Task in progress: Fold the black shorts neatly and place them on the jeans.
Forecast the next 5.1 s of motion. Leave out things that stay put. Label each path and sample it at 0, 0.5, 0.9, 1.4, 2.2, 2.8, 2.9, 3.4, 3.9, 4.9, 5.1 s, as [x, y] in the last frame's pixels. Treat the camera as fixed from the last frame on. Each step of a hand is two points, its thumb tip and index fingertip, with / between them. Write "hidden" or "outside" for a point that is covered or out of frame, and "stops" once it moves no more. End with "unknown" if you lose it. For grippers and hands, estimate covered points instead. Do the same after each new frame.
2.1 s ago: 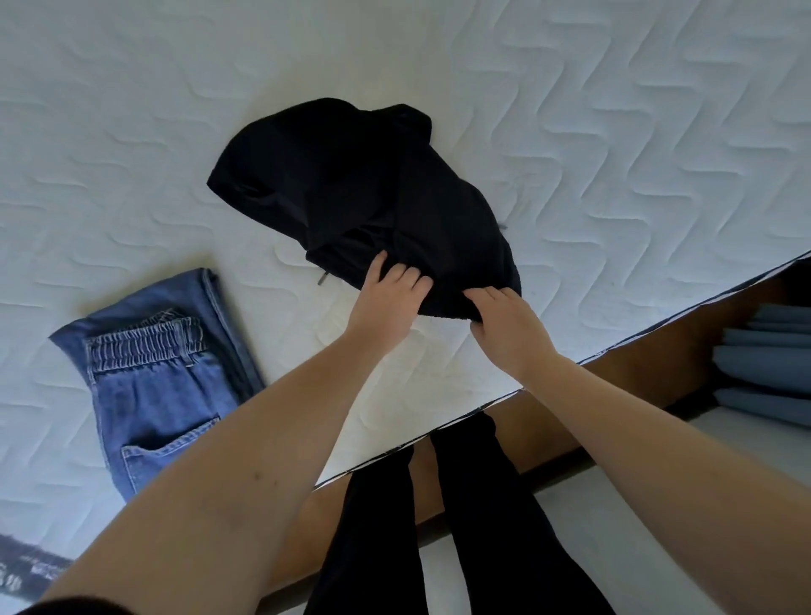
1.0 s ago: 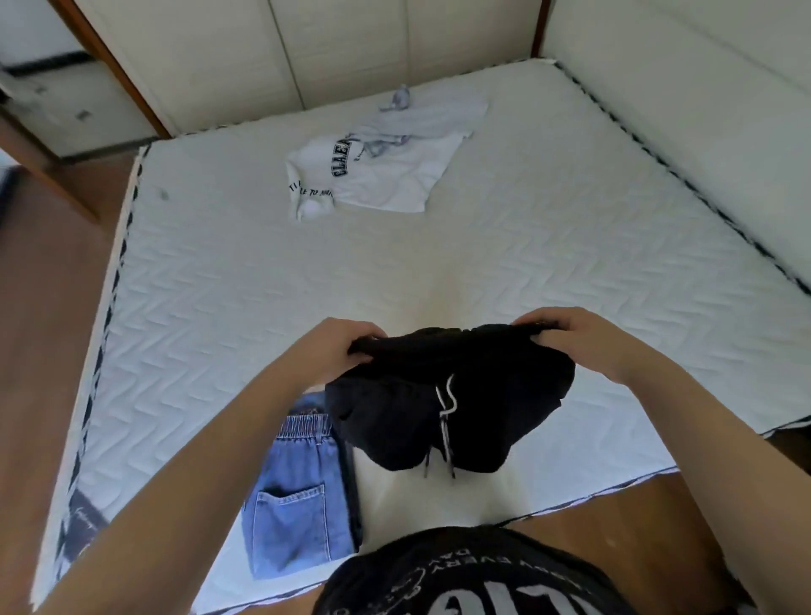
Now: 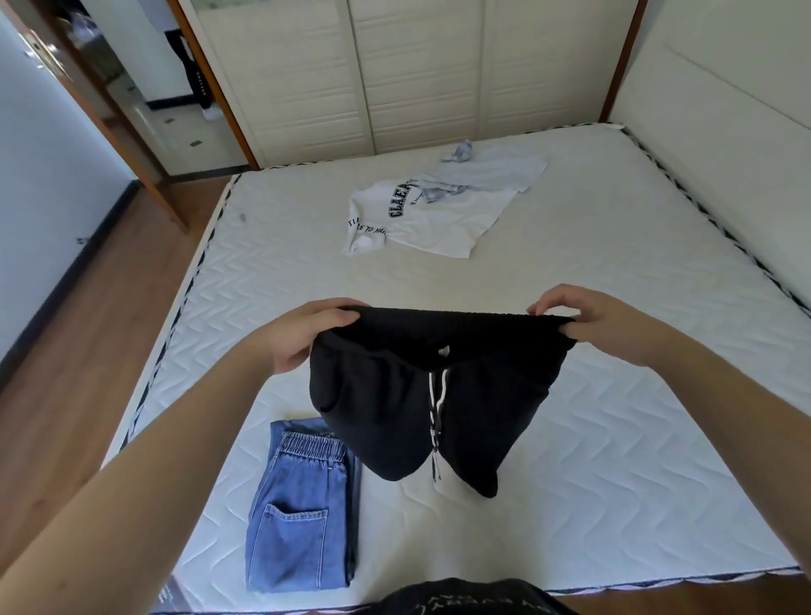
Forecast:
black shorts: [437, 387] [434, 390] [435, 386] [457, 383] [438, 380] [435, 383] [431, 384] [456, 403] [491, 386] [465, 387] [472, 358]
left hand: [360, 317]/[375, 313] [357, 325]/[364, 321] [348, 316]/[352, 317] [345, 309]/[368, 329] [415, 329]/[416, 323] [442, 343]/[424, 311] [432, 332]/[418, 315] [426, 345]/[423, 335] [451, 383]/[453, 320] [445, 343]/[460, 333] [442, 328]/[458, 310]
right hand: [567, 331]/[536, 319] [567, 353]/[553, 364] [539, 368]/[558, 365] [538, 310]/[531, 318] [454, 325]/[447, 313] [472, 340]/[423, 331] [481, 339]/[427, 338] [484, 351]/[486, 322] [474, 352]/[485, 324] [541, 378]/[506, 393] [535, 369]/[503, 377]

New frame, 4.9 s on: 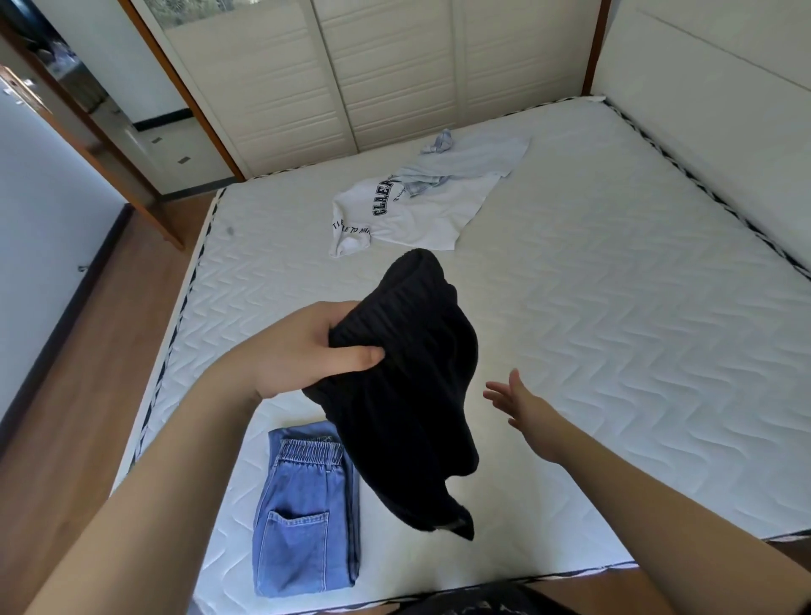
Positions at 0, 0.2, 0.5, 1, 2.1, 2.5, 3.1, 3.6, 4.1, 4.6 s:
black shorts: [405, 393] [404, 365] [396, 341] [401, 369] [493, 452] [525, 491] [529, 454] [501, 436] [487, 435] [489, 430]
left hand: [382, 351]/[398, 340] [368, 339]/[389, 318] [328, 312]/[347, 294] [303, 319]/[318, 294] [366, 430]/[374, 408] [403, 480]/[408, 460] [435, 492]/[430, 476] [403, 478]/[395, 466] [381, 472]/[369, 462] [444, 436]/[436, 413]
right hand: [513, 369]/[484, 386] [508, 360]/[479, 370] [538, 342]/[497, 361] [520, 361]/[500, 371] [640, 404]/[661, 387] [656, 443]/[661, 444] [592, 390]/[591, 388] [511, 359]/[509, 359] [477, 358]/[474, 356] [542, 380]/[541, 374]

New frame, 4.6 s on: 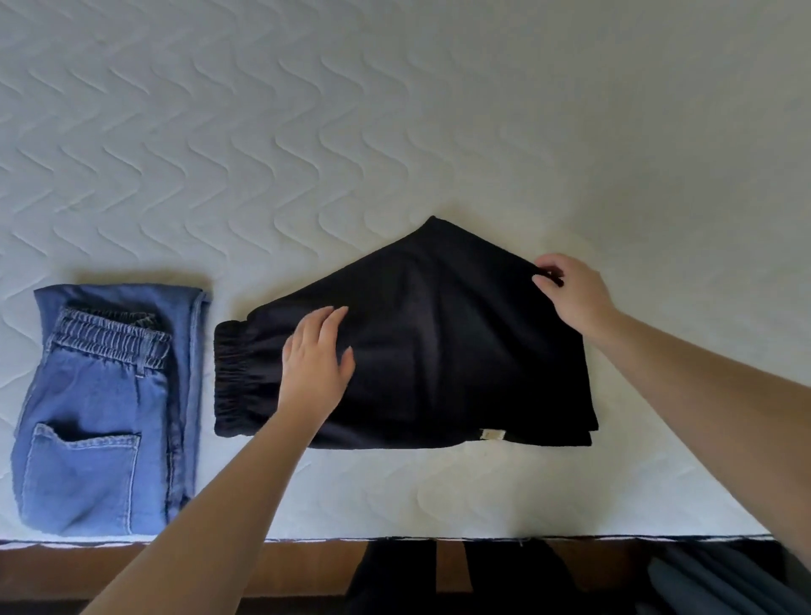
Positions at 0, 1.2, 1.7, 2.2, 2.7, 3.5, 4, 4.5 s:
black shorts: [424, 349] [467, 356] [459, 346] [463, 345] [443, 343] [435, 342] stops
left hand: [347, 350]/[340, 310] [496, 298]/[516, 292] [516, 264]/[527, 253] [523, 219]/[523, 212] [459, 243]/[453, 228] [450, 247]/[454, 228] [450, 237]/[442, 228] [443, 230]/[443, 221]
right hand: [536, 279]/[536, 266] [554, 309]/[552, 292] [572, 290]/[564, 287] [592, 271]/[584, 264] [565, 245]/[564, 241] [544, 229]/[552, 223] [538, 231]/[551, 224] [566, 214]/[563, 216]

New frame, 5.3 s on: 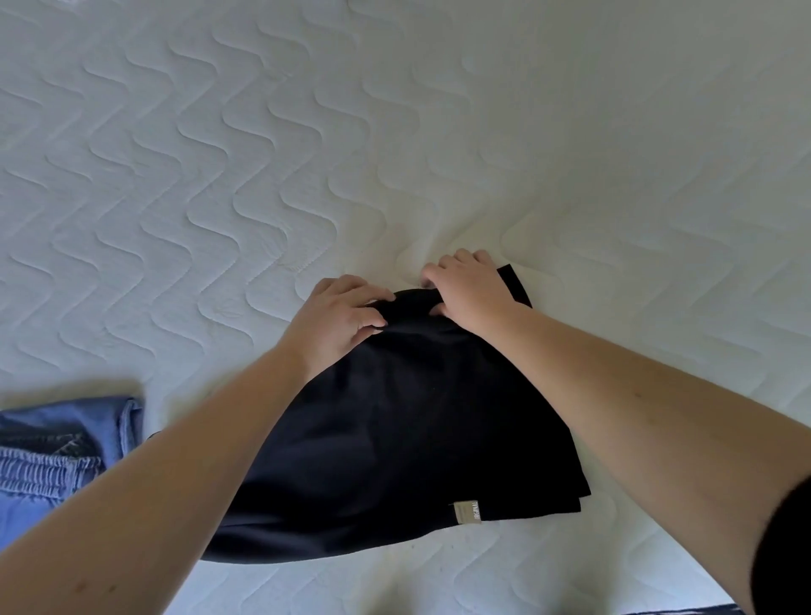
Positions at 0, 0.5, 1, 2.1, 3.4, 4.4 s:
black shorts: [387, 429] [386, 423] [388, 427] [393, 423] [423, 426] [406, 426]
left hand: [377, 331]/[379, 327] [378, 270]/[358, 299] [396, 294]/[393, 286] [391, 263]/[383, 273] [503, 287]/[481, 270] [395, 303]/[396, 293]
right hand: [428, 306]/[427, 281] [475, 297]/[484, 282] [502, 277]/[517, 282] [531, 271]/[527, 269] [559, 474]/[566, 463] [491, 301]/[490, 251]

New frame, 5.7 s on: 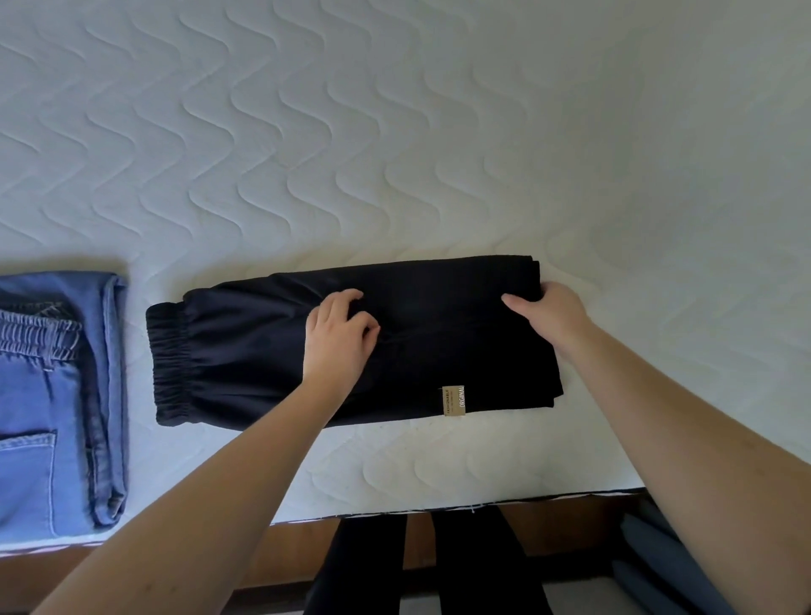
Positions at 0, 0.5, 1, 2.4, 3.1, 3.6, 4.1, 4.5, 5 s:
black shorts: [374, 342] [349, 347] [263, 357] [258, 359] [243, 365] [251, 366] [245, 371] [250, 370] [257, 365]
left hand: [372, 330]/[369, 328] [374, 343]/[380, 301] [313, 392]/[329, 358] [202, 404]/[166, 326] [170, 372]/[158, 377] [188, 323]/[169, 296] [153, 331]/[162, 309] [201, 311]/[205, 289] [202, 309]/[184, 290]
right hand: [502, 295]/[517, 297] [456, 301]/[465, 284] [263, 316]/[267, 299] [292, 315]/[289, 272] [262, 302]/[260, 280] [242, 305]/[239, 277] [251, 317]/[248, 299] [244, 299]/[267, 296] [291, 271]/[329, 268]

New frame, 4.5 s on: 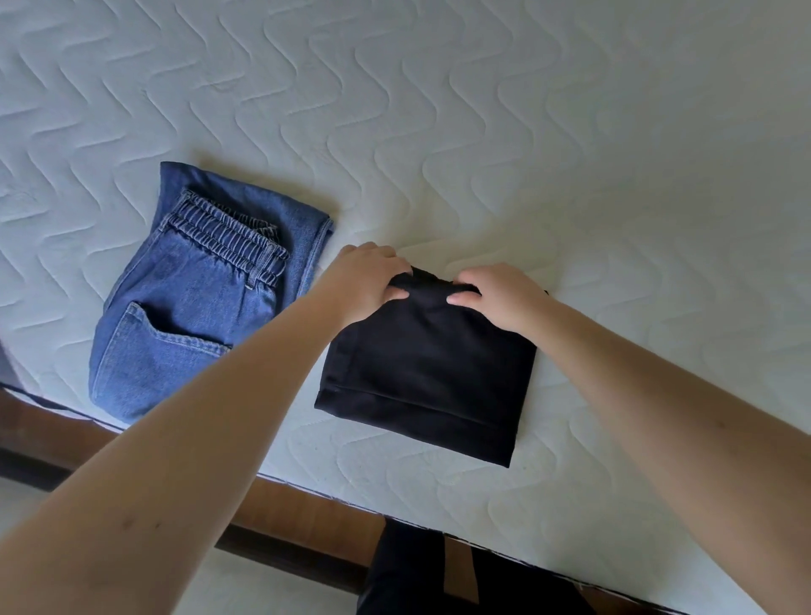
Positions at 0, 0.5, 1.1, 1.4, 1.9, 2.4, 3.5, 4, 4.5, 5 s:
black shorts: [426, 363] [425, 358] [456, 324] [491, 265] [475, 340] [468, 343] hidden hidden hidden outside
left hand: [406, 287]/[409, 266] [399, 284]/[382, 257] [379, 307]/[378, 269] [374, 309]/[404, 267] [409, 375]/[397, 360] [414, 332]/[395, 310] unknown
right hand: [449, 292]/[464, 296] [499, 281]/[526, 290] [546, 310]/[558, 285] [621, 310]/[596, 269] [566, 378]/[565, 354] [530, 318]/[536, 293] unknown

